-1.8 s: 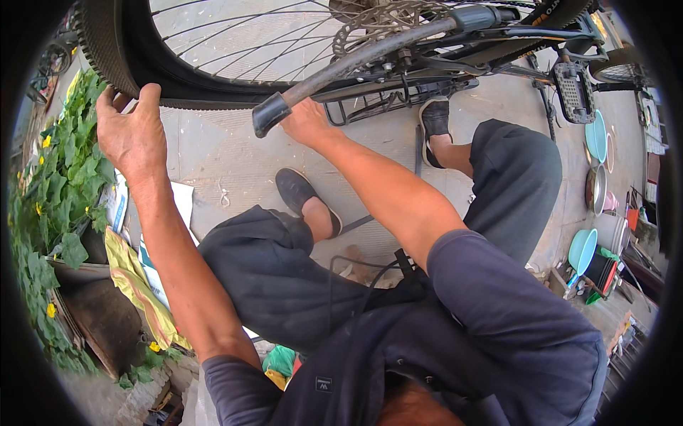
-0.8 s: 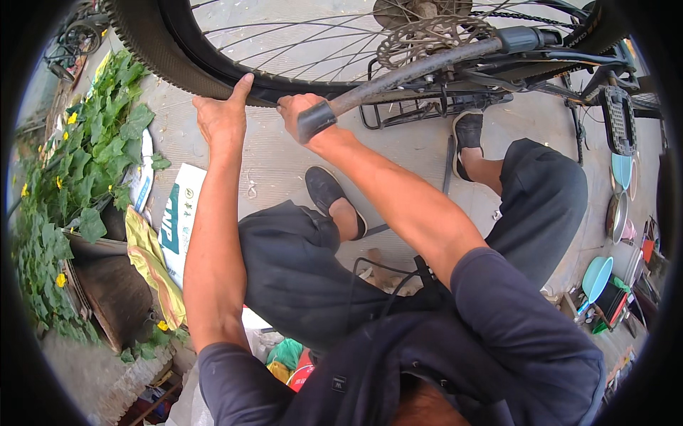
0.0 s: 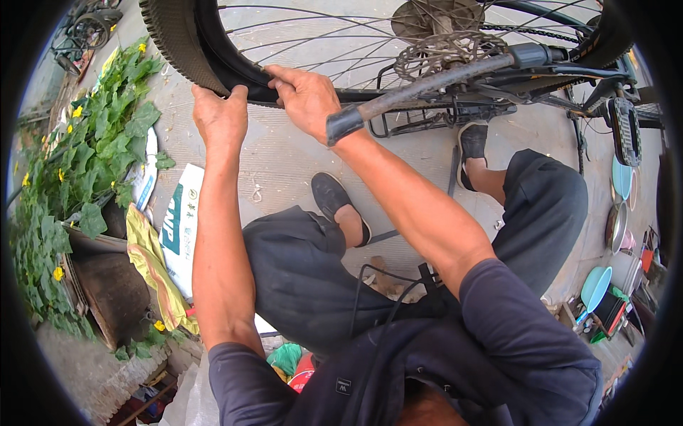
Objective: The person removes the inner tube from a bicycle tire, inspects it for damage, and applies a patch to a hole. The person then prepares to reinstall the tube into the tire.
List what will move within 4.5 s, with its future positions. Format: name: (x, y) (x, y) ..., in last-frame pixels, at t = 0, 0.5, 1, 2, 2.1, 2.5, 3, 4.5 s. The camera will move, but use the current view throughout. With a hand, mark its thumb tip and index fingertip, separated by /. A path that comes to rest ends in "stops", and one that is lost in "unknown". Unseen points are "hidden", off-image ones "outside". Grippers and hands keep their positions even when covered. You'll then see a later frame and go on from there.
rear bicycle wheel with knobby tire: (390, 34) (392, 34) (402, 23) (404, 19) (410, 18) (427, 8) stops
left hand: (240, 85)/(219, 82) (240, 86)/(220, 83) (240, 84)/(218, 86) (234, 80)/(210, 87) (236, 80)/(210, 88) (239, 71)/(211, 76) (228, 77)/(202, 83) (237, 80)/(213, 79)
right hand: (280, 84)/(270, 67) (283, 86)/(268, 72) (290, 95)/(271, 75) (280, 103)/(271, 75) (277, 99)/(270, 69) (286, 94)/(274, 62) (284, 97)/(271, 68) (289, 77)/(270, 65)

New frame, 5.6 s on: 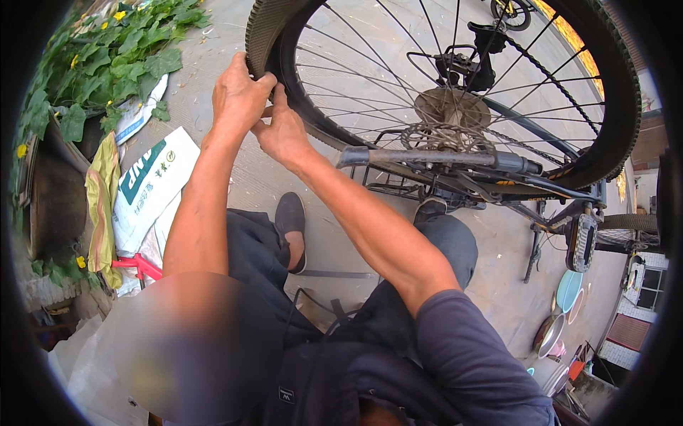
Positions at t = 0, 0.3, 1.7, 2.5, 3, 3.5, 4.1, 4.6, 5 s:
rear bicycle wheel with knobby tire: (443, 96) (439, 96) (430, 94) (414, 90) (409, 91) (403, 86) (397, 94) (398, 85) (396, 89)
left hand: (269, 75)/(252, 66) (265, 75)/(251, 68) (258, 75)/(242, 71) (259, 75)/(240, 65) (257, 70)/(236, 57) (259, 81)/(242, 61) (257, 76)/(234, 64) (269, 83)/(259, 76) (262, 86)/(252, 79)
right hand: (253, 121)/(284, 84) (260, 118)/(275, 86) (255, 114)/(271, 87) (247, 126)/(278, 96) (253, 115)/(269, 93) (255, 125)/(274, 108) (251, 120)/(266, 98) stops

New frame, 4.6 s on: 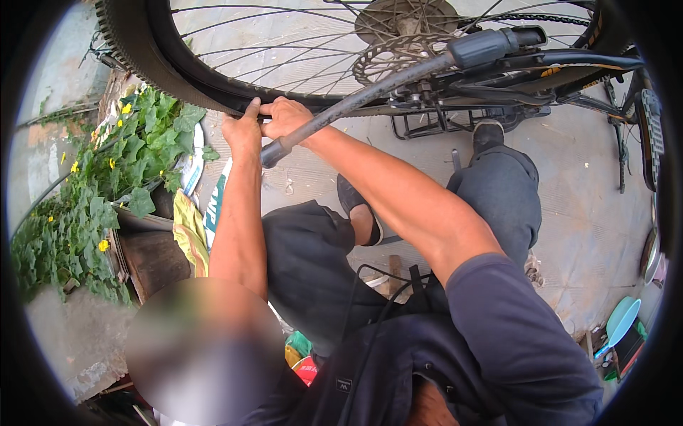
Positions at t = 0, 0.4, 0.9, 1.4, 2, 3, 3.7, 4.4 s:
rear bicycle wheel with knobby tire: (374, 27) (374, 31) (378, 29) (379, 25) (390, 29) (387, 31) (391, 32) (396, 34)
left hand: (257, 98)/(246, 97) (253, 104)/(243, 103) (246, 104)/(237, 112) (249, 113)/(239, 102) (257, 111)/(248, 106) (232, 100)/(216, 103) (251, 107)/(241, 97) (242, 95)/(226, 104)
right hand: (260, 131)/(255, 111) (263, 129)/(258, 109) (266, 123)/(257, 116) (266, 127)/(262, 107) (268, 125)/(258, 109) (267, 126)/(254, 110) (256, 113)/(257, 115) (248, 108)/(243, 112)

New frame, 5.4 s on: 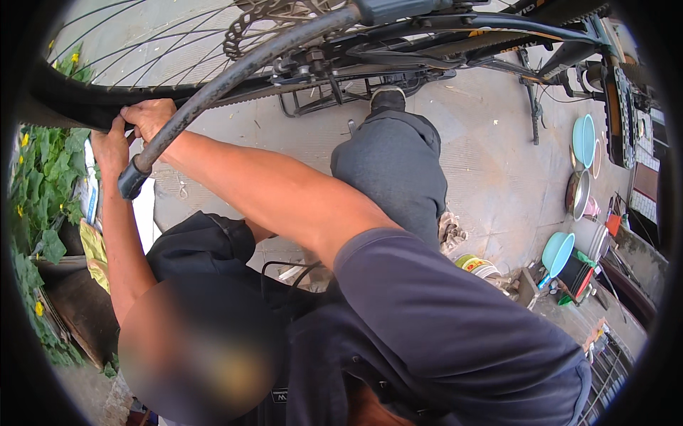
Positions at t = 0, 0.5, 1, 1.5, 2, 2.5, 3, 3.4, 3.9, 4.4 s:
rear bicycle wheel with knobby tire: (288, 27) (259, 33) (277, 1) outside outside outside outside stops
black rubber inner tube: hidden hidden hidden (120, 93) (141, 104) (147, 103) (138, 135) (133, 160) (210, 195) (183, 173)
left hand: (121, 112)/(117, 106) (107, 117)/(97, 113) (127, 105)/(112, 117) (129, 101)/(118, 115) (130, 104)/(124, 114) (139, 98)/(132, 118) (67, 80)/(110, 68) (96, 97)/(120, 120) (266, 233)/(267, 231) (146, 163)/(156, 138)
right hand: (124, 110)/(125, 117) (115, 122)/(115, 127) (127, 115)/(135, 109) (134, 107)/(153, 104) (160, 102)/(185, 97) (236, 129)/(268, 130) (212, 170)/(234, 156) (169, 156)/(206, 149) (158, 147)/(203, 155) (183, 144)/(222, 140)

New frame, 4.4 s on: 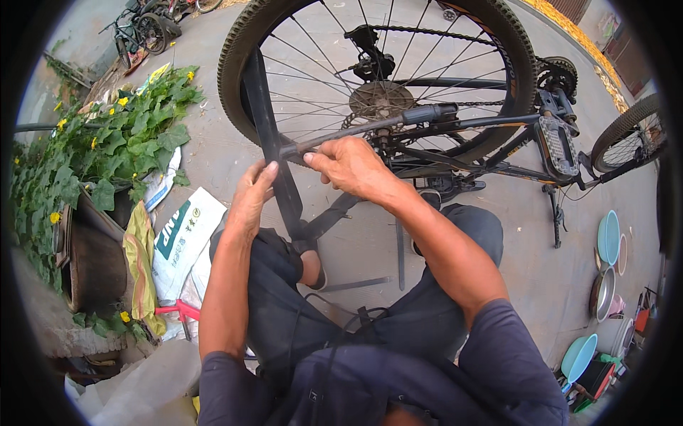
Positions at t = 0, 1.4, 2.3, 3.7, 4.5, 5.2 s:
black rubber inner tube: (284, 186) (261, 149) (205, 192) (287, 147) (286, 152) (289, 132)
left hand: (274, 162)/(271, 161) (267, 124)/(273, 131) (206, 237)/(204, 244) (330, 29)/(322, 5) (328, 23)/(309, 13) (325, 35)/(297, 31)
right hand: (307, 159)/(323, 172) (316, 140)/(328, 163) (314, 109)/(303, 120) (425, 63)/(404, 74) (427, 19)/(404, 32) (492, 13)/(459, 19)

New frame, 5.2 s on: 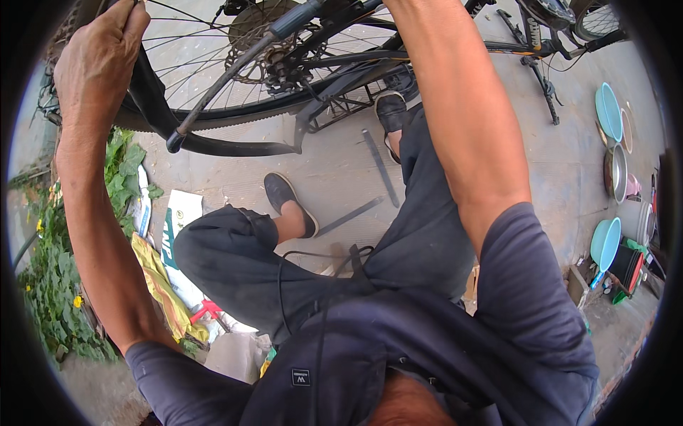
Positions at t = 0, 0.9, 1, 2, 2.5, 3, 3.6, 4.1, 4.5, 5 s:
black rubber inner tube: (165, 122) (123, 164) (124, 157) (160, 130) (163, 160) (191, 186) (192, 146) (189, 142) (182, 181) (214, 184)
left hand: (143, 13)/(119, 31) (129, 172)/(124, 188) (135, 162)/(128, 178) (131, 61)/(124, 80) (162, 155)/(154, 170) (197, 198)/(188, 209) (150, 106)/(139, 125) (145, 104)/(144, 122) (175, 162)/(170, 180) (253, 234)/(242, 244)

